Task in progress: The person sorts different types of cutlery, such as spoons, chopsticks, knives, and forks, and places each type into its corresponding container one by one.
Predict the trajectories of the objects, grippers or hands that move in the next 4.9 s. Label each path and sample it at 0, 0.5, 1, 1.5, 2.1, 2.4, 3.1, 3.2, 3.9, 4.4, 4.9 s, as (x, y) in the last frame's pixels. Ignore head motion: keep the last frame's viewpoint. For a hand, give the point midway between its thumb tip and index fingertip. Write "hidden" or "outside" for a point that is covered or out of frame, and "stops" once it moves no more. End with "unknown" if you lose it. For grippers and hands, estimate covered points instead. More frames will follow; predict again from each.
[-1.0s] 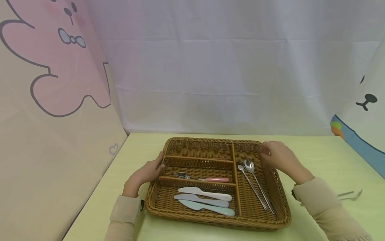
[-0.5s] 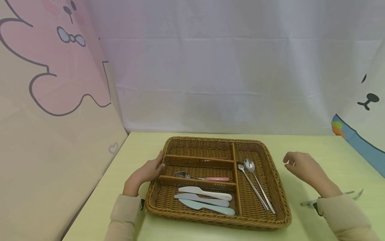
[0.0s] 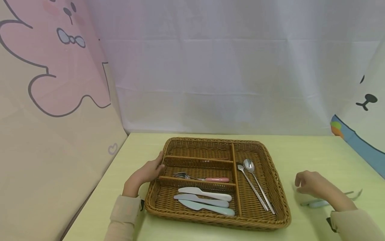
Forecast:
metal chopstick: (327, 198) (327, 198) (329, 196) (329, 192) (324, 188) (318, 183) (308, 168) (305, 166) (278, 155) (261, 155) (248, 152)
right hand: (297, 188) (301, 200) (302, 195) (302, 192) (294, 183) (290, 180) (277, 163) (274, 162) (247, 153) (232, 154) (220, 154)

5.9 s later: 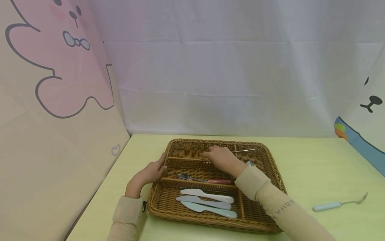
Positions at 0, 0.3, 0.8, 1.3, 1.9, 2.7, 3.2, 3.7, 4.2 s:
metal chopstick: (229, 153) (221, 152) (215, 154) (215, 156) (214, 156) (215, 157) (217, 159) hidden hidden
right hand: (205, 157) (202, 157) (200, 160) (201, 158) (206, 157) (207, 160) (205, 161) (207, 160) (215, 157)

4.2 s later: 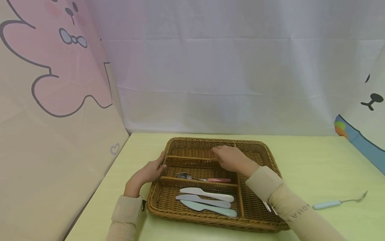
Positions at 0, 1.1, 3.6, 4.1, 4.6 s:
fork with light blue handle: (341, 202) (341, 202) hidden (340, 197) (334, 188)
right hand: (214, 155) (270, 162) unknown

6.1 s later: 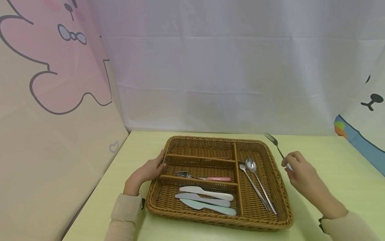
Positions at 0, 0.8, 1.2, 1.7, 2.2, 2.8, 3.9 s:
fork with light blue handle: (281, 153) (255, 154) (235, 156) (221, 161) (208, 167) (204, 175) (206, 175)
right hand: (284, 168) (263, 165) (248, 165) (231, 169) (216, 177) (214, 183) (218, 164)

